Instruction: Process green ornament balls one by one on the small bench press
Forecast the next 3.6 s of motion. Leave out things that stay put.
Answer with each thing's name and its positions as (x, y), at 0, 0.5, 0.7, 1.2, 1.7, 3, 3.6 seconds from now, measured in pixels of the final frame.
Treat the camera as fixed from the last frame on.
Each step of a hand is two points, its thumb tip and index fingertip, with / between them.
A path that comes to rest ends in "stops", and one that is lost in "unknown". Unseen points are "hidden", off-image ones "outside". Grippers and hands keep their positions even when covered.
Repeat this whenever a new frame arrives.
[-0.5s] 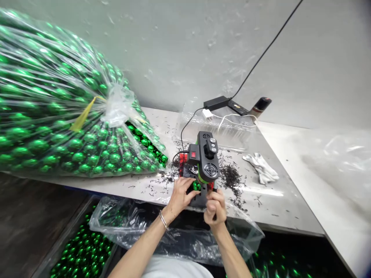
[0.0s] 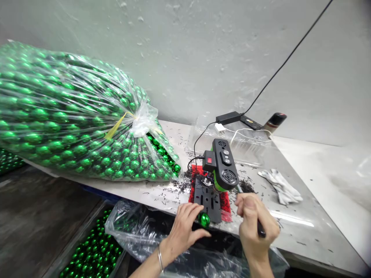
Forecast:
black bench press lever: (255, 220) (251, 222) (250, 221) (251, 223) (252, 224) (234, 226) (258, 218)
green ornament ball: (176, 168) (179, 168) (180, 167) (196, 189) (206, 193) (211, 198) (207, 201)
left hand: (211, 232)/(204, 206) (179, 169)/(180, 164) (182, 171)/(182, 161) (194, 186)/(193, 184) (205, 196)/(203, 189) (211, 203)/(208, 193) (208, 208)/(206, 196)
right hand: (244, 201)/(240, 217) (241, 205)/(237, 220) (241, 206)/(237, 219) (242, 205)/(236, 219) (242, 206)/(236, 219) (233, 220)/(223, 222) (246, 202)/(243, 217)

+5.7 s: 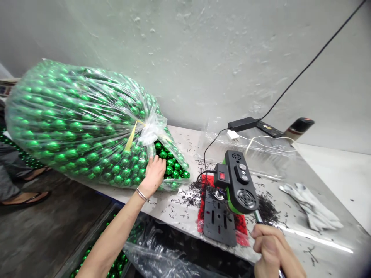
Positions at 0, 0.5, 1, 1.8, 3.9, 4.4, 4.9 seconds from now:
black bench press lever: (272, 255) (280, 253) stops
green ornament ball: hidden (158, 181) (200, 234) hidden hidden hidden hidden
green ornament ball: hidden hidden hidden hidden hidden (168, 174) (175, 184)
left hand: (160, 165)/(166, 166) (169, 178)/(166, 169) (193, 229)/(195, 207) (159, 191)/(165, 193) (164, 191)/(167, 192) (168, 176)/(171, 168) (175, 182)/(177, 177)
right hand: (264, 238)/(258, 257) (248, 242)/(270, 231) (197, 232)/(194, 219) unknown

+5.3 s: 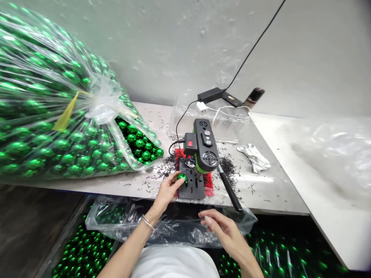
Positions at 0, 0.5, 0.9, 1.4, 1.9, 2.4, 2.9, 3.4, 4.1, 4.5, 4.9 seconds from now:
black bench press lever: (231, 193) (231, 193) (224, 202) (216, 202) (236, 194) (230, 200) (228, 199) (230, 200) (227, 202) (216, 203) (212, 201)
green ornament ball: (182, 178) (192, 179) (193, 179) (194, 179) (190, 180) hidden hidden hidden hidden hidden hidden
green ornament ball: hidden hidden hidden hidden hidden (145, 156) (147, 154) (181, 175) (193, 179) stops
left hand: (184, 178)/(182, 171) (195, 182)/(192, 174) (196, 182)/(193, 174) (197, 183)/(193, 174) (193, 186)/(191, 176) (165, 177)/(167, 169) (152, 154)/(151, 148) (183, 175)/(183, 167) (196, 183)/(193, 174) stops
right hand: (205, 216)/(198, 215) (228, 206)/(237, 189) (219, 194)/(210, 198) (212, 199)/(204, 199) (227, 182)/(219, 196) (224, 185)/(217, 199) (223, 186)/(216, 199) (223, 186)/(216, 199) (219, 190)/(213, 199) (215, 198)/(206, 201) (212, 197)/(204, 200)

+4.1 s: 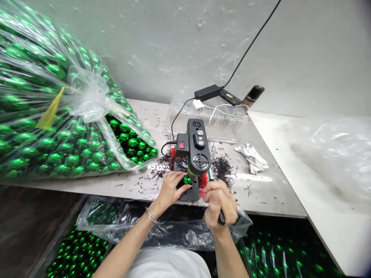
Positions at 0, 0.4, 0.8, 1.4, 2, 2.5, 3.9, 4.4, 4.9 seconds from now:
black bench press lever: (218, 207) (209, 206) (205, 205) (221, 202) (219, 203) (220, 204) (217, 207) (209, 206) (207, 206)
green ornament ball: (187, 180) (187, 179) (188, 179) (164, 222) hidden hidden hidden hidden hidden
green ornament ball: (154, 152) (154, 152) (154, 152) (154, 152) (151, 152) (163, 172) (187, 180) stops
left hand: (190, 184)/(187, 175) (190, 185)/(188, 176) (190, 184)/(188, 175) (166, 190)/(164, 175) (157, 154)/(154, 147) (167, 174)/(166, 164) (188, 184)/(188, 175) stops
right hand: (211, 194)/(204, 204) (207, 201)/(198, 204) (204, 200)/(197, 202) (216, 186)/(207, 200) (214, 189)/(207, 203) (214, 190)/(205, 203) (210, 194)/(203, 203) (206, 201)/(198, 204) (207, 200)/(199, 204)

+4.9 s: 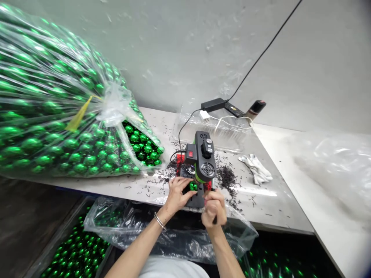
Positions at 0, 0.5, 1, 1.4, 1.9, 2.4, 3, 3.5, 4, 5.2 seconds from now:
black bench press lever: (214, 211) (230, 205) (227, 207) (231, 206) (230, 208) (227, 211) (215, 211) (232, 205) (226, 207) (232, 208)
green ornament ball: (193, 186) (181, 216) hidden hidden hidden hidden hidden hidden hidden hidden
green ornament ball: hidden hidden (154, 157) (179, 179) (194, 185) (194, 185) (195, 185) (192, 187) (176, 216) hidden
left hand: (195, 190)/(194, 180) (178, 192)/(175, 176) (158, 160)/(158, 152) (180, 178)/(179, 174) (192, 188)/(191, 179) (192, 190)/(191, 180) (192, 191)/(192, 181) (192, 192)/(190, 183) (161, 156)/(163, 151) (181, 183)/(180, 177)
right hand: (214, 205)/(206, 209) (223, 191)/(217, 205) (221, 194)/(215, 207) (225, 190)/(217, 204) (223, 193)/(216, 205) (221, 196)/(213, 206) (213, 207)/(204, 208) (224, 193)/(217, 206) (221, 194)/(214, 207) (226, 190)/(217, 204)

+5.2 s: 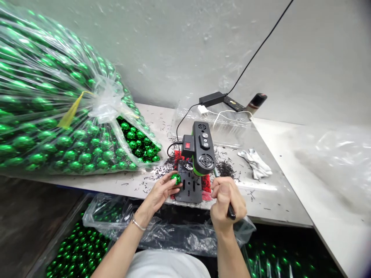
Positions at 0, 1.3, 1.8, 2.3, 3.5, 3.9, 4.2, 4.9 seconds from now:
black bench press lever: (227, 203) (227, 197) (227, 197) (227, 197) (215, 205) (211, 205) (207, 203) (223, 202)
green ornament ball: hidden (148, 155) (151, 154) (164, 170) (191, 180) (191, 180) (190, 181) (165, 241)
left hand: (178, 180)/(177, 173) (155, 172)/(158, 165) (153, 158)/(154, 150) (165, 170)/(167, 161) (193, 185)/(191, 177) (194, 186)/(192, 177) (194, 187)/(192, 177) (153, 159)/(157, 150)

